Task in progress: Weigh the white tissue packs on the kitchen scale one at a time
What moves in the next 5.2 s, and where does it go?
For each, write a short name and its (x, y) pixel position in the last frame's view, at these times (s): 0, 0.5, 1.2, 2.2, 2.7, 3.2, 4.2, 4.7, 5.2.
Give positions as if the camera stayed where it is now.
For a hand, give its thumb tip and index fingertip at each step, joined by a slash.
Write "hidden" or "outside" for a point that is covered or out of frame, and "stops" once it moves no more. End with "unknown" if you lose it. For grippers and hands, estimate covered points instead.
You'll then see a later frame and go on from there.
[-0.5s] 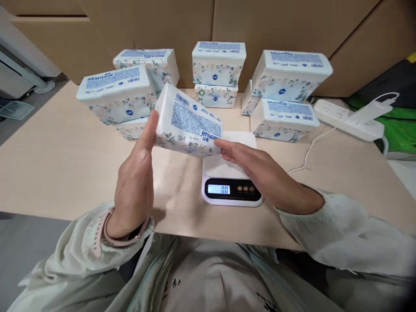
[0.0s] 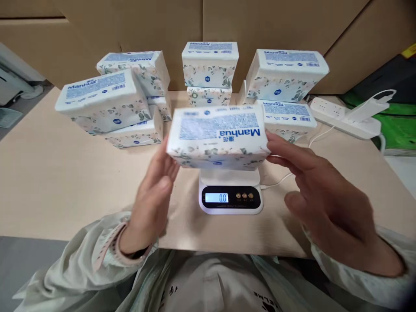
white Manhua tissue pack: (218, 137) (224, 145) (210, 144) (305, 98) stops
white Manhua tissue pack: (104, 102) (104, 102) (104, 102) (104, 102) (104, 102) (104, 102) (104, 102) (104, 102) (195, 129)
left hand: (176, 178)/(178, 134) (185, 164)/(203, 141) (165, 159)/(191, 146) (143, 153)/(165, 149) (140, 152)/(166, 150) (142, 151)/(166, 147) (237, 112)/(234, 82) (0, 103)/(92, 117) (139, 180)/(165, 135)

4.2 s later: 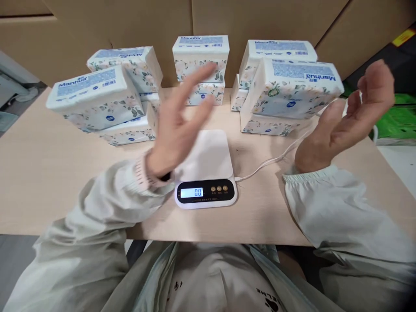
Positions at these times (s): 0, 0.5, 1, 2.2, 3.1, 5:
white Manhua tissue pack: (96, 99) (96, 99) (184, 122) (205, 139) (205, 139) (202, 103)
left hand: (222, 102)/(219, 73) outside/(85, 115) (129, 171)/(153, 128) (144, 142)/(161, 136) (139, 143)/(159, 139) (183, 104)/(193, 97)

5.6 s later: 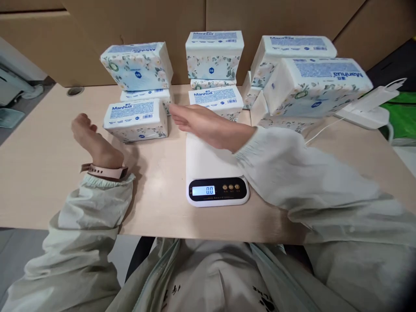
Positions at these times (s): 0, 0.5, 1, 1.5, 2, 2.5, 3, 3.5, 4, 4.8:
white Manhua tissue pack: (136, 120) (180, 106) (217, 134) (217, 134) (217, 134) (217, 134) (217, 134) (217, 134) (217, 134) (218, 71)
left hand: (85, 115)/(106, 115) (127, 151)/(151, 117) (163, 157)/(169, 129) (157, 154)/(168, 130) (157, 153)/(168, 130) (158, 153)/(165, 128) (158, 153)/(164, 128) (156, 155)/(164, 129) (157, 150)/(170, 138) (175, 107)/(188, 88)
right hand: (158, 103)/(161, 111) (237, 115)/(207, 92) (282, 152)/(266, 132) (284, 154)/(266, 139) (283, 154)/(266, 140) (288, 152)/(266, 140) (283, 154)/(263, 141) (283, 154)/(264, 141) (283, 154)/(265, 142) (251, 101)/(249, 63)

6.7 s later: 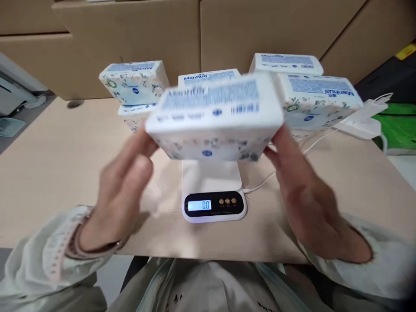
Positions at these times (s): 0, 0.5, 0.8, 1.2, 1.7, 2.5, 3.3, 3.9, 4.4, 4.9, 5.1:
white Manhua tissue pack: (214, 119) (218, 152) (218, 153) (218, 153) (218, 153) (218, 153) (218, 153) (129, 147) (136, 148) stops
white Manhua tissue pack: (135, 82) (135, 82) (135, 82) (135, 82) (135, 82) (135, 82) (135, 82) (135, 82) (121, 69) (103, 53) (152, 114)
left hand: (158, 165)/(161, 108) (169, 183)/(171, 151) (154, 169)/(164, 148) (153, 169)/(164, 147) (153, 169)/(165, 148) (153, 169)/(164, 149) (151, 170)/(164, 149) (86, 154)/(104, 150) unknown
right hand: (277, 187)/(265, 118) (264, 177)/(263, 155) (271, 171)/(266, 156) (272, 172)/(264, 158) (275, 172)/(265, 159) (279, 171)/(268, 158) (279, 170)/(269, 155) (150, 182)/(142, 145) unknown

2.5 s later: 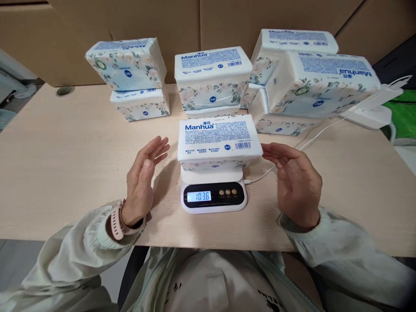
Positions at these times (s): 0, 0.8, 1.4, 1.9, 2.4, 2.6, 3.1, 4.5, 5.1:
white Manhua tissue pack: (219, 142) (219, 142) (120, 137) (123, 151) stops
white Manhua tissue pack: (127, 64) (127, 64) (127, 64) (113, 48) (95, 26) (159, 90) (93, 122) stops
left hand: (149, 159)/(161, 138) (147, 160)/(160, 137) (75, 144)/(95, 139) unknown
right hand: (283, 160)/(273, 147) (284, 159)/(273, 144) (145, 172)/(135, 132) unknown

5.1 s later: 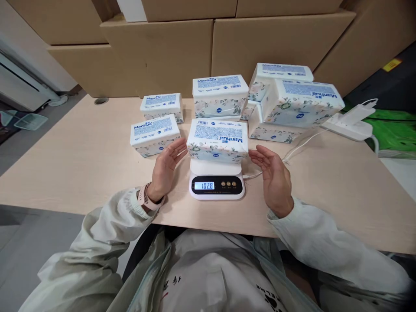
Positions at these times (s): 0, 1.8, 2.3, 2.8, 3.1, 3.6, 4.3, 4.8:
white Manhua tissue pack: (155, 135) (155, 135) (155, 135) (155, 135) (155, 135) (165, 115) (171, 108) (171, 108)
white Manhua tissue pack: (218, 140) (218, 140) (218, 140) (218, 140) (218, 140) (153, 90) (162, 84) (162, 84)
white Manhua tissue pack: (162, 106) hidden hidden (218, 146) stops

